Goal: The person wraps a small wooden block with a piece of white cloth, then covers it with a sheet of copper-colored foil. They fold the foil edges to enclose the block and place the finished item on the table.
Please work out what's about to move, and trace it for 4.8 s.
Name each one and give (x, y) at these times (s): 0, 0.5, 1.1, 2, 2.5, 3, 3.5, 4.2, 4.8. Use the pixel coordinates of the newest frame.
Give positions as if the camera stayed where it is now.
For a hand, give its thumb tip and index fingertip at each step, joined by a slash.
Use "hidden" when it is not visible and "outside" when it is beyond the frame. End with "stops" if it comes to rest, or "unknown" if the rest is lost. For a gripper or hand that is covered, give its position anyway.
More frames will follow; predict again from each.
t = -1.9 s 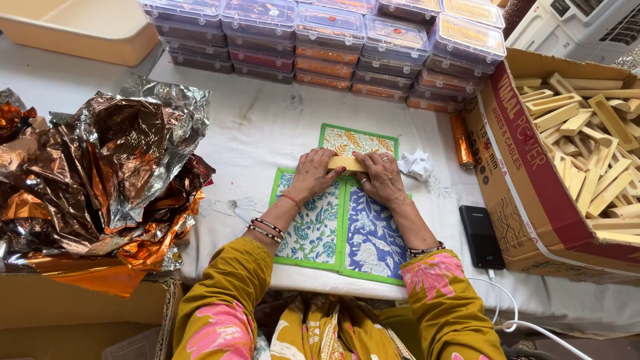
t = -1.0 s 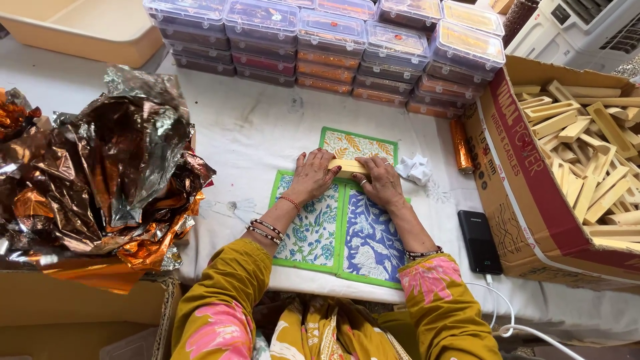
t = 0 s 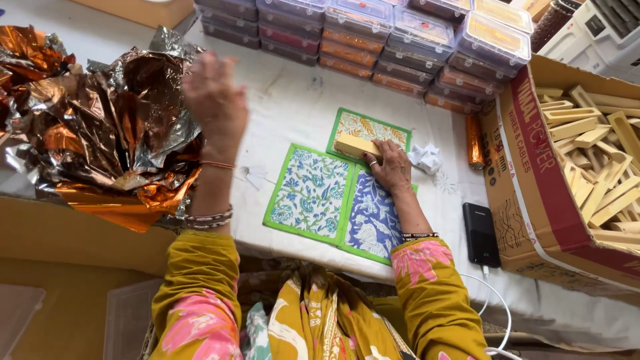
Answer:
small wooden block: (357, 147) (357, 146) (357, 147) (374, 146) (396, 132) (401, 129) (363, 141) (391, 137) (366, 138)
copper-colored foil sheet: hidden (165, 74) (327, 79) (338, 133) (357, 145) (368, 151) (363, 157) (370, 146) (369, 148)
left hand: (243, 89)/(229, 61) (181, 92)/(174, 83) (335, 112)/(340, 108) (312, 112)/(306, 108) (348, 128)/(327, 99) (353, 150)/(350, 136) (352, 153)/(353, 117) (353, 158)/(358, 147) (362, 169)/(364, 152)
right hand: (364, 156)/(374, 143) (365, 156)/(375, 142) (365, 156)/(375, 142) (371, 156)/(379, 140) (396, 143)/(409, 138) (402, 137)/(413, 135) (372, 148)/(385, 135) (391, 148)/(409, 142) (369, 152)/(382, 137)

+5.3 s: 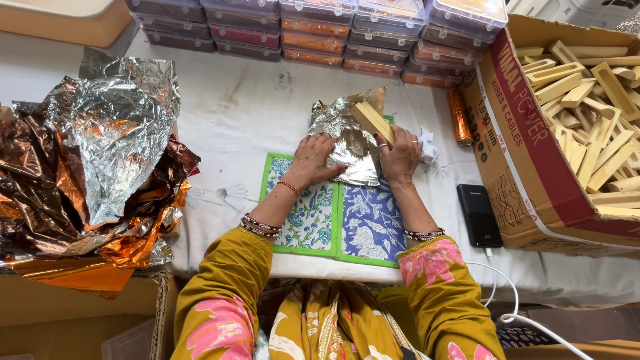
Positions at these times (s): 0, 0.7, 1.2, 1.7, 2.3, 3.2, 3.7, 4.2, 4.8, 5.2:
small wooden block: (375, 123) (347, 152) (353, 151) (352, 150) (353, 149) hidden hidden hidden hidden hidden
copper-colored foil sheet: (348, 138) (345, 129) (345, 129) (345, 128) (344, 123) (344, 135) (343, 135) (346, 134) (349, 133) (346, 128)
left hand: (346, 168)/(336, 142) (339, 146)/(335, 144) (340, 173)/(341, 153) (339, 176)/(344, 155) (338, 154)/(339, 148) (327, 136)/(324, 137) (309, 120)/(308, 120) (337, 154)/(337, 138) (335, 155)/(335, 139) (326, 138)/(323, 140)
right hand: (376, 137)/(393, 128) (347, 164)/(349, 143) (352, 162)/(351, 141) (353, 160)/(353, 140) (348, 155)/(351, 140) (364, 143)/(365, 143) (364, 140)/(366, 138) (364, 140)/(366, 139) (384, 134)/(383, 131) (356, 155)/(356, 140)

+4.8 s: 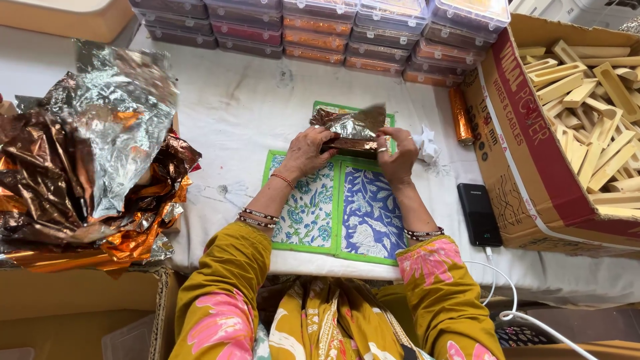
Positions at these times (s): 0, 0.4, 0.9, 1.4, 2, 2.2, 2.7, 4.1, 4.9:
left hand: (337, 153)/(337, 137) (328, 136)/(325, 138) (323, 128)/(322, 123) (329, 147)/(332, 136) (327, 134)/(324, 134) (331, 142)/(323, 137) (329, 144)/(327, 132) (327, 150)/(326, 136) (328, 137)/(327, 131)
right hand: (386, 132)/(386, 129) (358, 154)/(358, 138) (358, 152)/(358, 137) (362, 147)/(359, 134) (375, 136)/(376, 138) (385, 134)/(383, 138) (361, 154)/(362, 143) (370, 141)/(374, 131) (377, 136)/(379, 143)

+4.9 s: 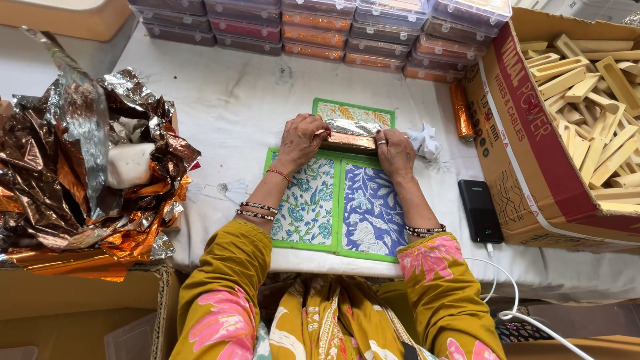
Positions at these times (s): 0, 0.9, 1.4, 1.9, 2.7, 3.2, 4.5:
left hand: (328, 134)/(327, 128) (328, 140)/(326, 136) (329, 134)/(325, 133) (325, 147)/(325, 132) (329, 139)/(328, 132) (326, 144)/(327, 131) (326, 137)/(324, 132)
right hand: (377, 133)/(380, 140) (365, 142)/(365, 138) (378, 133)/(379, 141) (366, 147)/(367, 135) (376, 135)/(378, 140) (364, 150)/(365, 136) (367, 144)/(366, 136)

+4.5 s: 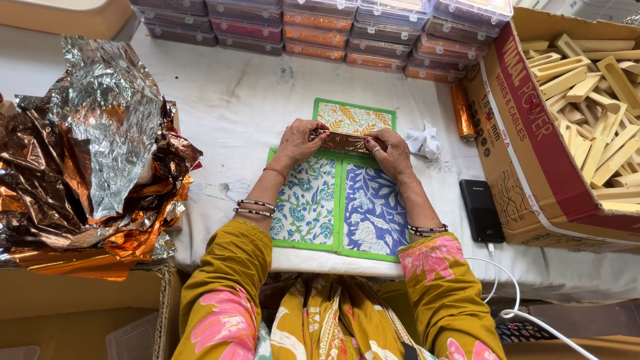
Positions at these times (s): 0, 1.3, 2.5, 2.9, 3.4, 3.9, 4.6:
left hand: (327, 136)/(325, 130) (320, 129)/(314, 129) (346, 149)/(350, 122) (328, 137)/(322, 115) (314, 123)/(307, 126) (314, 122)/(305, 128) (322, 122)/(321, 107)

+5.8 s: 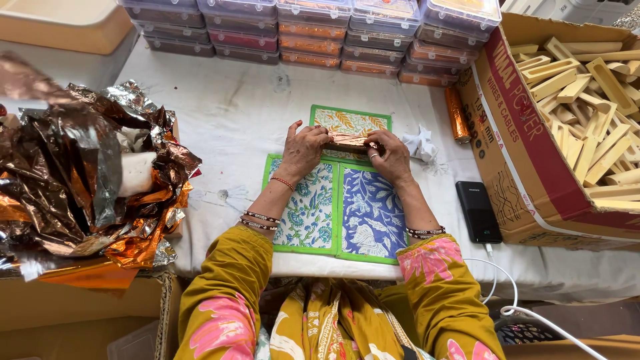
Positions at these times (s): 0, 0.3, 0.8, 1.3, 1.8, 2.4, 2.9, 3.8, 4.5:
copper-colored foil sheet: (349, 142) (350, 143) (385, 102) (446, 124) (449, 126) (447, 131) stops
left hand: (321, 142)/(331, 139) (321, 141)/(330, 139) (323, 143)/(328, 133) (325, 146)/(327, 139) (325, 149)/(326, 142) (333, 159)/(327, 145) (329, 157)/(323, 146) stops
right hand: (374, 148)/(368, 141) (372, 156)/(364, 138) (397, 129)/(399, 118) (448, 146)/(455, 137) (445, 149)/(456, 139) (363, 151)/(367, 140) (365, 149)/(368, 142) (363, 242)/(369, 204) outside/(490, 358)

